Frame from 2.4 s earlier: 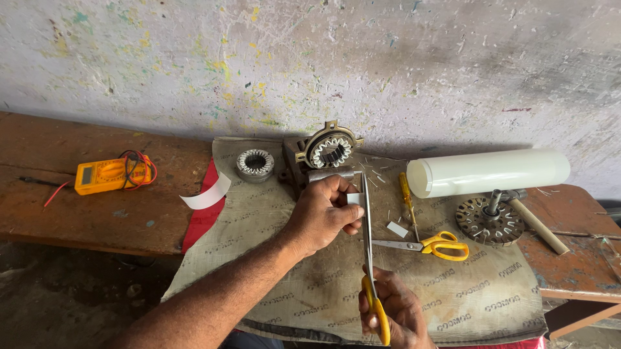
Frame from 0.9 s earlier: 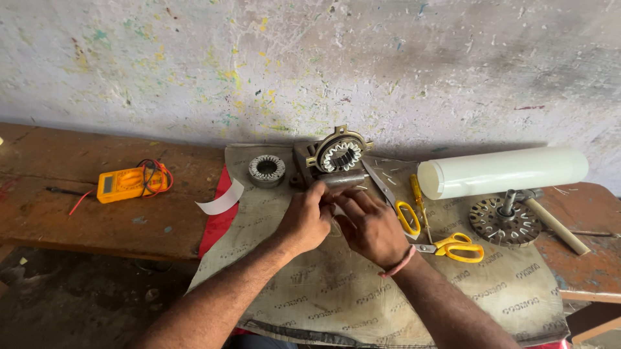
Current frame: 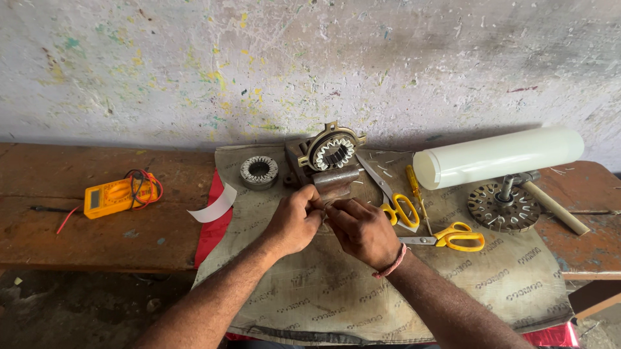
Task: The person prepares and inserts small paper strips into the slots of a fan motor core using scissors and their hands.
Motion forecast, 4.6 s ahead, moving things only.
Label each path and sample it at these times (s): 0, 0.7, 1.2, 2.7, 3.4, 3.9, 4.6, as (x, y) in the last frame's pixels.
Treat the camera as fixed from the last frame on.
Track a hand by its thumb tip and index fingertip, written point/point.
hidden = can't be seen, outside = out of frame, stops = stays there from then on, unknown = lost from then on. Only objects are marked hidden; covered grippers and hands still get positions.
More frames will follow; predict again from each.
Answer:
left hand: (319, 213)/(317, 210) (317, 213)/(317, 212) (305, 213)/(303, 215) (305, 215)/(303, 218) (307, 214)/(302, 216) (300, 209)/(299, 210) (316, 148)/(325, 145)
right hand: (330, 222)/(327, 210) (324, 224)/(318, 210) (336, 170)/(343, 166) (330, 168)/(340, 166) (341, 173)/(353, 173) (335, 169)/(348, 170) (333, 181)/(336, 160)

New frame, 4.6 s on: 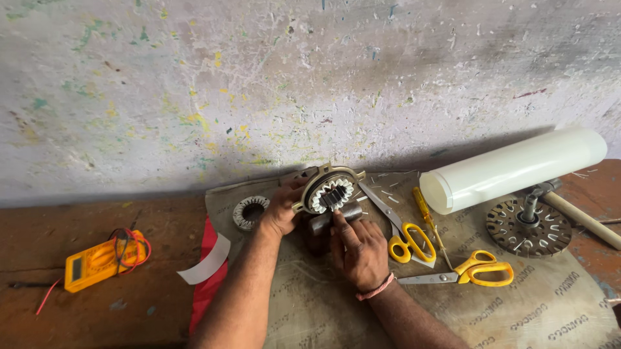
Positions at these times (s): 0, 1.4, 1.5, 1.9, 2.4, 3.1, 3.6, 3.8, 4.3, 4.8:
left hand: (311, 190)/(322, 184) (311, 181)/(317, 161) (311, 186)/(317, 162) (301, 174)/(313, 168) (304, 170)/(320, 171) (307, 172)/(320, 167) (309, 173)/(324, 172) (310, 173)/(325, 175) (311, 174)/(316, 196) (307, 176)/(322, 185)

